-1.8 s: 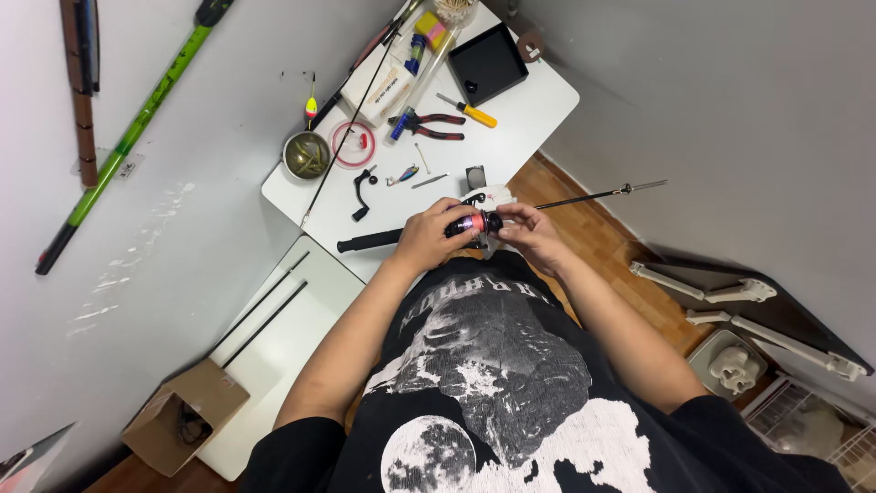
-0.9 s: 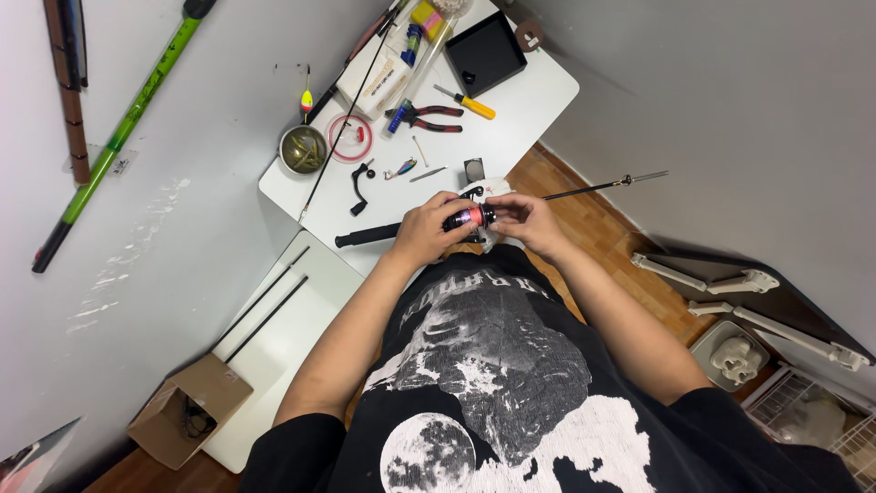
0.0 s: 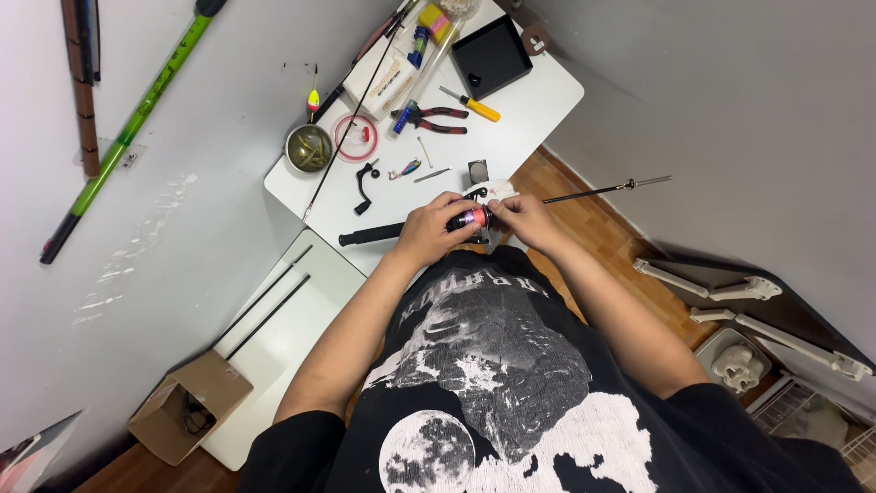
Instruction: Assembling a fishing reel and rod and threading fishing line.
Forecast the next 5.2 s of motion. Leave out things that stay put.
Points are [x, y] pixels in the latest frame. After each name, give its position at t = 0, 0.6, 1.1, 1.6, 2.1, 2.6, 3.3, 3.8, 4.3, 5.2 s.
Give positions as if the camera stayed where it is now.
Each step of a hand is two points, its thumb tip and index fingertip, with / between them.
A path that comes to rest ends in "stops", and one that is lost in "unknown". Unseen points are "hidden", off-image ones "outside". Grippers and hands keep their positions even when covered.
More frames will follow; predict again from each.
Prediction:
right hand: [491, 205]/[495, 224] [495, 229]/[491, 205] [490, 199]/[501, 226] [503, 227]/[499, 207] [495, 211]/[501, 223] [508, 221]/[502, 205] [491, 203]/[498, 223] [493, 221]/[490, 209] [491, 202]/[495, 221] [493, 202]/[497, 220]

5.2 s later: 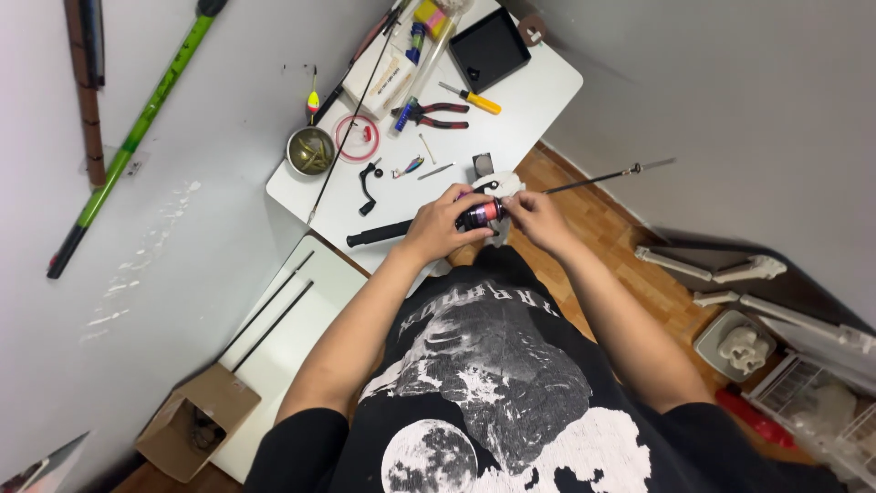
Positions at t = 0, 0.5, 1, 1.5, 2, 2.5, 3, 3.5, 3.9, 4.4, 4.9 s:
right hand: [505, 201]/[510, 218] [517, 220]/[515, 203] [519, 219]/[514, 198] [516, 200]/[519, 215] [519, 213]/[512, 197] [519, 197]/[517, 199] [518, 212]/[510, 195] [517, 202]/[522, 211] [518, 203]/[520, 214] [519, 216]/[517, 202] [521, 208]/[517, 196]

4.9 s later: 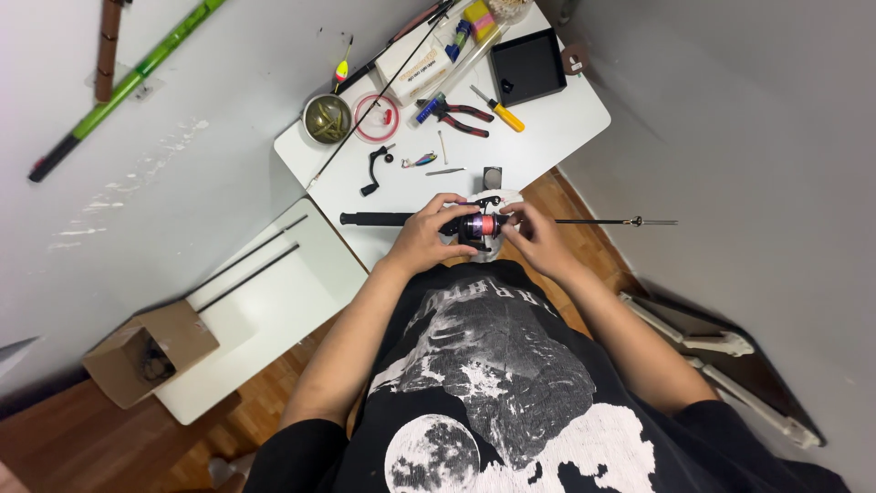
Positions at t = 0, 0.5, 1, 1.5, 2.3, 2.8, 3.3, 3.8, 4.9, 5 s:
right hand: [504, 227]/[504, 216] [502, 214]/[504, 237] [500, 233]/[501, 226] [499, 241]/[500, 225] [502, 230]/[504, 219] [497, 223]/[501, 229] [499, 229]/[500, 222] [496, 237]/[496, 217] [474, 147]/[474, 137] [468, 134]/[461, 118]

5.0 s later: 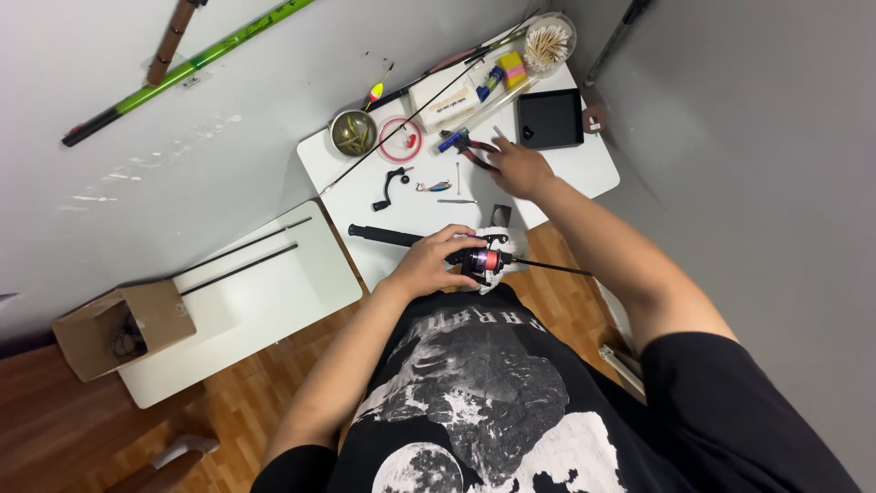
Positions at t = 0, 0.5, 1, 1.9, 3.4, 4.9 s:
clear plastic tube with blue label: [486, 114] [487, 121] [462, 118] [592, 278] [572, 301] [462, 324]
left hand: [475, 288]/[484, 244] [475, 290]/[483, 247] [480, 284]/[482, 238] [501, 300]/[498, 249] [503, 265]/[487, 260] [419, 312]/[417, 297]
right hand: [495, 177]/[491, 160] [503, 145]/[499, 138] [480, 152]/[460, 132] [571, 303]/[573, 289] [553, 323]/[550, 312] [512, 289]/[504, 290]

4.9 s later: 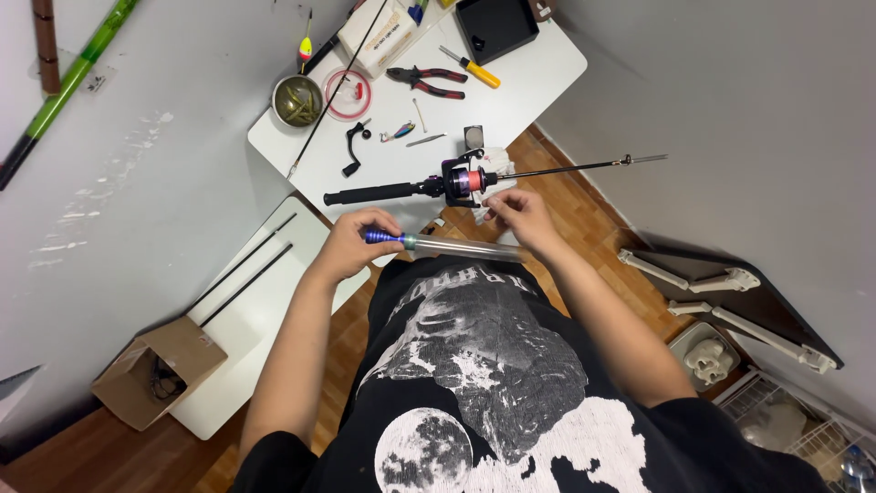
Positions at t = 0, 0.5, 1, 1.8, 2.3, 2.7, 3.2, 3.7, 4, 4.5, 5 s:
clear plastic tube with blue label: [445, 246] [474, 270] [451, 153] [440, 137] [443, 136] [452, 138] [452, 142] [455, 137] [455, 135] [452, 132] [454, 142]
left hand: [401, 250]/[395, 236] [422, 284]/[432, 269] [416, 197]/[427, 194] [426, 187]/[413, 184] [427, 190]/[415, 185] [433, 192]/[421, 187] [435, 193]/[422, 189] [434, 191]/[422, 186] [433, 189]/[420, 183] [431, 188]/[418, 182] [434, 193]/[421, 190]
right hand: [492, 200]/[486, 204] [498, 173]/[500, 178] [535, 181]/[526, 181] [498, 189]/[497, 163] [484, 177]/[482, 164] [479, 172]/[474, 171] [479, 165]/[476, 176] [494, 172]/[485, 182] [496, 192]/[486, 186] [483, 210]/[485, 214] [542, 137]/[540, 142]

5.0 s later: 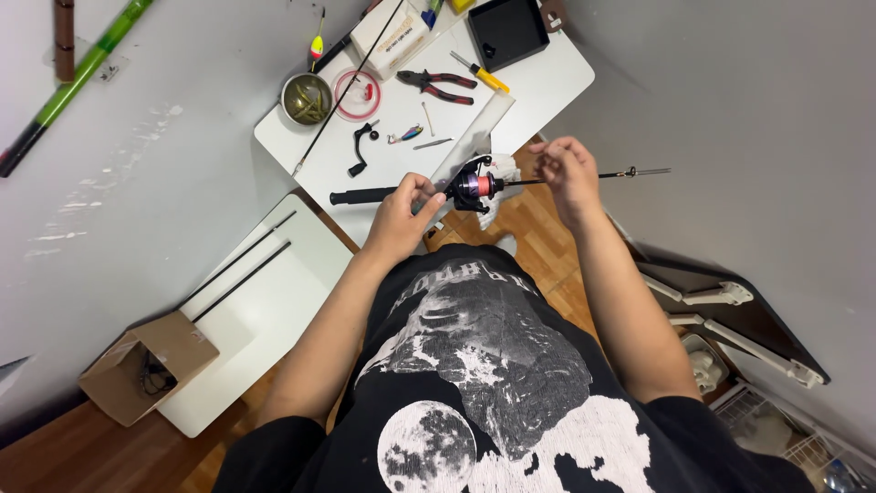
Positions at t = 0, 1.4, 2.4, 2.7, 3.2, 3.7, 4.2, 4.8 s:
clear plastic tube with blue label: [464, 148] [483, 195] [476, 202] [478, 156] [501, 144] [452, 138] [448, 139] [448, 145]
left hand: [443, 197]/[430, 194] [492, 210]/[488, 179] [482, 214]/[477, 195] [488, 167]/[473, 149] [515, 158]/[500, 142] [454, 157]/[439, 141] [449, 160]/[434, 146] [448, 163]/[432, 152]
right hand: [550, 146]/[547, 151] [542, 225]/[542, 222] [516, 186]/[517, 188] [541, 164]/[556, 129] [489, 181]/[487, 168] [532, 159]/[526, 169] [614, 161]/[601, 173] [639, 177]/[627, 185]

